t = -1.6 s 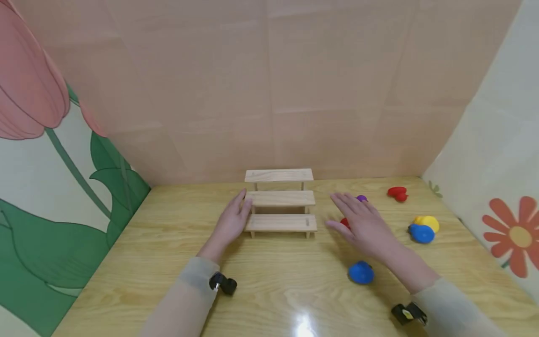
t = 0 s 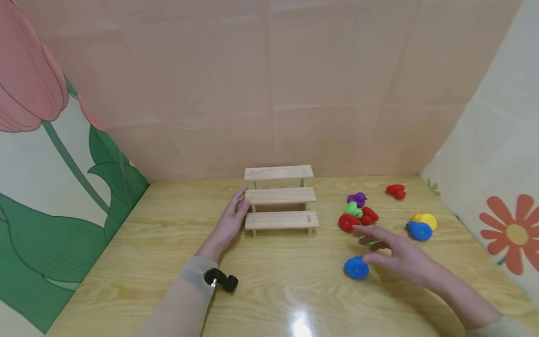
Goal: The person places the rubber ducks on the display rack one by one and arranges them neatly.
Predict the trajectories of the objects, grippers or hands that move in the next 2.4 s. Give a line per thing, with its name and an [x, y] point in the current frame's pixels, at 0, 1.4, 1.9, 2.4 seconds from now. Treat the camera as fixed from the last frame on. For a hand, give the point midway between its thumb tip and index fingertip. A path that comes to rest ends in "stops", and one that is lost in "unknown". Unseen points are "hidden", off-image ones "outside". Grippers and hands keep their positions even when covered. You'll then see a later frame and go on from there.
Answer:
blue rubber duck: [356, 269] [358, 269] [357, 262] [349, 243]
right hand: [368, 244] [369, 266] [367, 260] [359, 241]

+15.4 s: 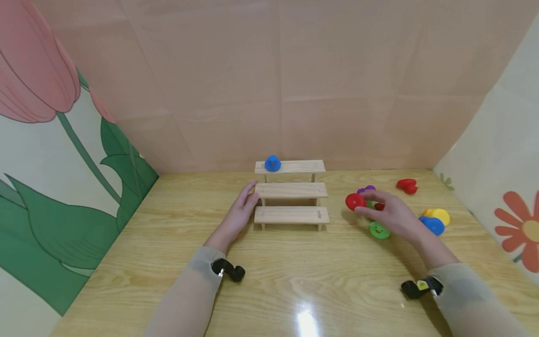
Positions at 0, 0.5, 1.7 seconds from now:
red rubber duck: [355, 202] [364, 197] [369, 188]
right hand: [366, 203] [370, 196] [380, 185]

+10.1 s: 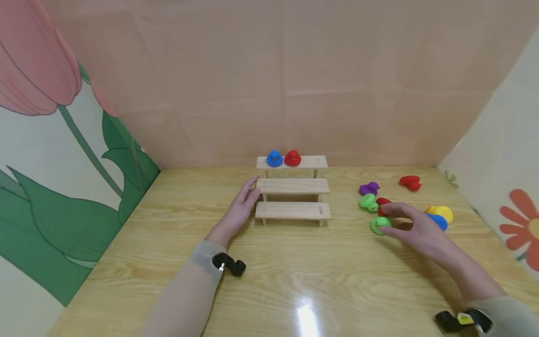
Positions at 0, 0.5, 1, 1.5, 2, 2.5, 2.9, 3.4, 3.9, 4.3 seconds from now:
green rubber duck: [381, 226] [380, 226] [379, 226] [372, 227] [372, 227] [372, 227] [372, 227] [373, 222] [367, 207] [357, 191]
right hand: [391, 219] [389, 222] [387, 223] [382, 223] [380, 224] [381, 225] [382, 225] [383, 221] [378, 207] [368, 190]

